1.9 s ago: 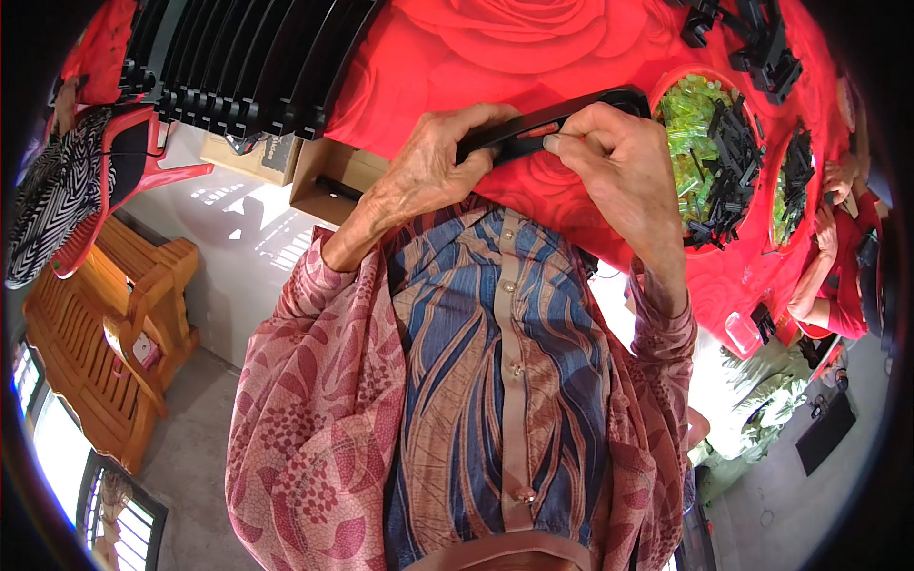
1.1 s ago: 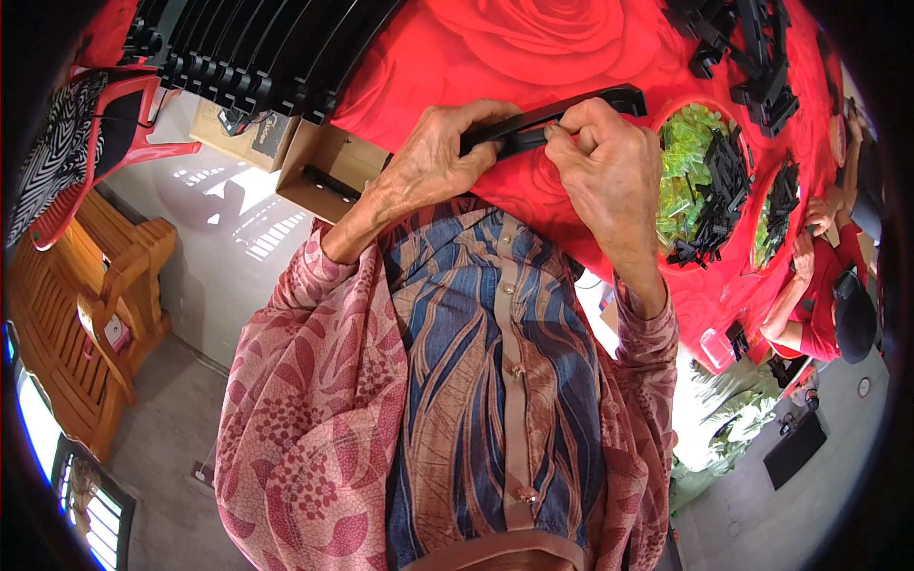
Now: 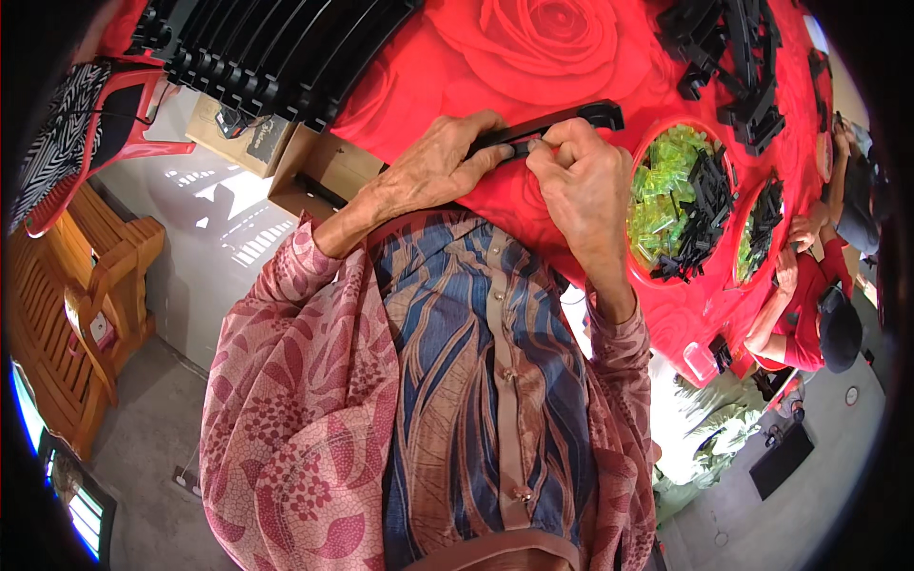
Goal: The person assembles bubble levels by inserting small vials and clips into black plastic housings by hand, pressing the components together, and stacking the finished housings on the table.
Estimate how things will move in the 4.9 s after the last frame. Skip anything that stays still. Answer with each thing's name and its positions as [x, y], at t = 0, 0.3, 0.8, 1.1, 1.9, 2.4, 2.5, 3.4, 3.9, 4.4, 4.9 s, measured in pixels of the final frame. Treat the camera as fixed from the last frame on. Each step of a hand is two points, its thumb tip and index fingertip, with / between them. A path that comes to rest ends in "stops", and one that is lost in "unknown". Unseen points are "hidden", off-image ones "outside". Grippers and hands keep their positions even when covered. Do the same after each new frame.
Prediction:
black plastic level housing: [531, 131] [534, 133] [548, 143] [545, 167] [528, 178] [517, 175] [516, 173] [513, 183] [511, 182] [509, 188] [561, 169]
left hand: [497, 155]/[500, 135] [503, 154]/[501, 146] [511, 155]/[508, 148] [503, 171]/[506, 169] [496, 180]/[493, 171] [495, 178]/[491, 165] [493, 179]/[491, 166] [492, 187]/[488, 175] [494, 188]/[485, 178] [480, 191]/[478, 176] [529, 175]/[532, 162]
right hand: [539, 146]/[549, 149] [536, 151]/[547, 154] [560, 153]/[571, 159] [628, 151]/[620, 141] [552, 193]/[558, 167] [538, 191]/[563, 179] [533, 188]/[561, 179] [540, 196]/[546, 187] [536, 200]/[543, 192] [526, 203]/[535, 193] [591, 170]/[593, 145]

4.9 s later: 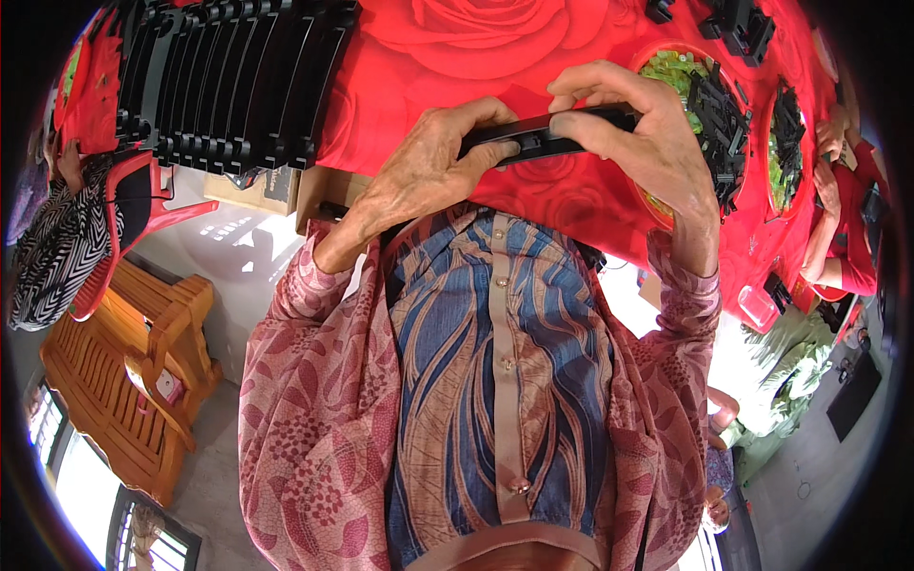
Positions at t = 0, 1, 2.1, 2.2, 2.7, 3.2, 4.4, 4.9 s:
black plastic level housing: [536, 136] [531, 131] [567, 130] [567, 137] [576, 90] [512, 96] [496, 103] [503, 107]
left hand: [508, 151]/[510, 137] [505, 148]/[502, 144] [540, 158]/[556, 140] [534, 156]/[558, 132] [461, 108]/[487, 65] [407, 63]/[434, 48] [438, 69]/[457, 62] [446, 66]/[464, 65]
right hand: [560, 128]/[558, 101] [630, 1]/[598, 56] outside/[626, 41] outside/[635, 31] [743, 25]/[722, 52] [571, 114]/[577, 80] [528, 123]/[534, 113] [529, 129]/[530, 115]

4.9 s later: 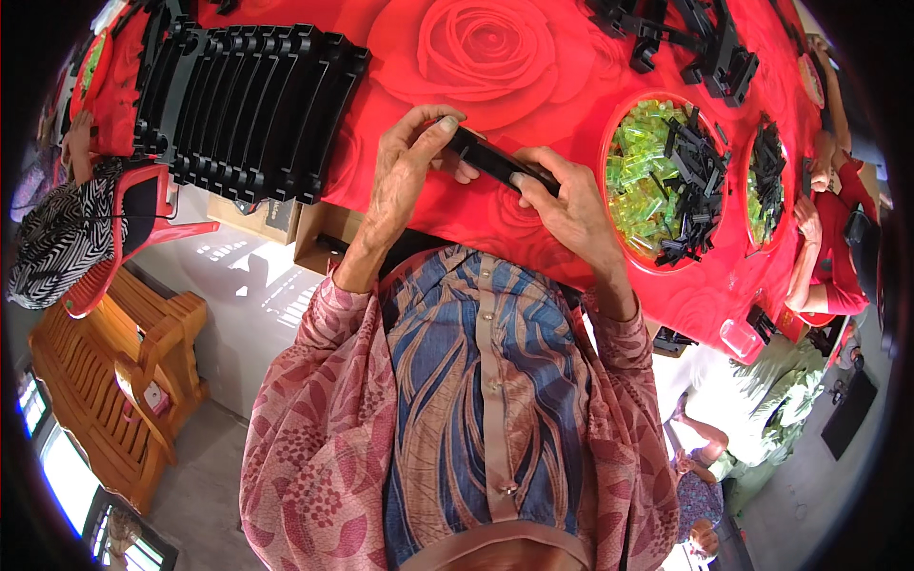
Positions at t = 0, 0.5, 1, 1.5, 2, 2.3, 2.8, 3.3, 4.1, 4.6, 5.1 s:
black plastic level housing: [494, 158] [499, 155] [454, 141] [496, 163] [498, 166] [510, 161] [516, 161] [503, 120] [506, 158] [526, 181] [499, 139]
left hand: [446, 120]/[461, 118] [425, 114]/[445, 111] [430, 116]/[468, 103] [484, 146]/[510, 139] [487, 138]/[509, 144] [499, 137]/[519, 143] [500, 130]/[523, 137] [474, 98]/[499, 95] [502, 169]/[497, 145] [523, 234]/[525, 181] [488, 158]/[481, 129]
right hand: [517, 179]/[519, 166] [555, 177]/[560, 160] [484, 194]/[485, 182] [513, 159]/[514, 138] [504, 167]/[504, 149] [520, 163]/[524, 146] [521, 159]/[526, 141] [570, 151]/[583, 138] [558, 157]/[557, 143] [546, 168]/[541, 169] [554, 152]/[556, 150]

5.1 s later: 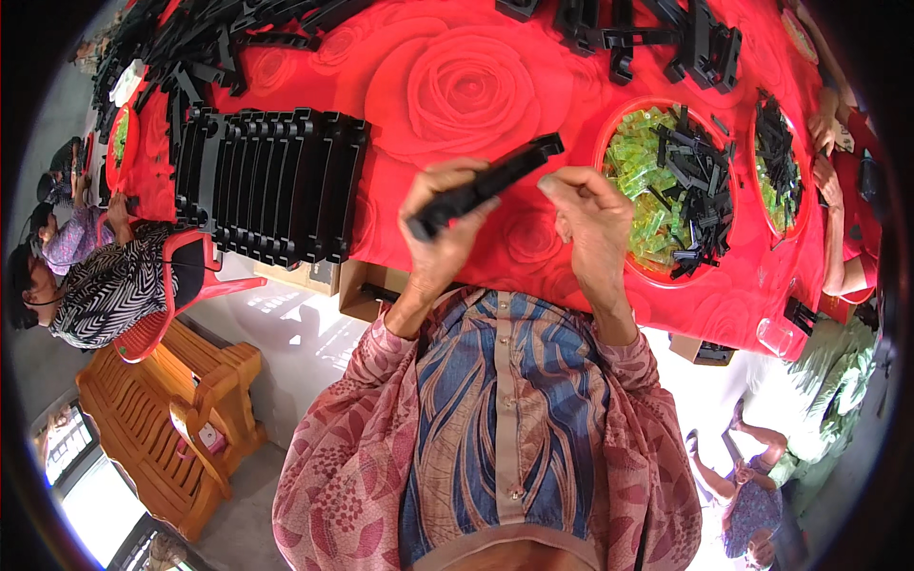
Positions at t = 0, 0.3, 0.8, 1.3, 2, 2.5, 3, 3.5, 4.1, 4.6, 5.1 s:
black plastic level housing: [486, 186] [456, 161] [514, 193] [543, 214] [232, 158] [206, 167] [211, 165] [209, 173] stops
left hand: [485, 203]/[472, 178] [446, 186]/[424, 157] [425, 204]/[421, 172] [502, 242]/[498, 216] [231, 200]/[221, 182] [209, 192]/[195, 185] [214, 194]/[200, 187] [329, 189]/[333, 183] [525, 168]/[527, 174] [516, 159]/[520, 162] [540, 91]/[525, 78]
right hand: [544, 186]/[546, 184] [571, 175]/[593, 134] [611, 182]/[615, 150] [622, 171]/[613, 147] [537, 190]/[532, 172] [528, 194]/[521, 187] [526, 195]/[521, 189] [528, 192]/[524, 185] [538, 268]/[548, 266] [531, 265]/[540, 264] [533, 260]/[541, 261]

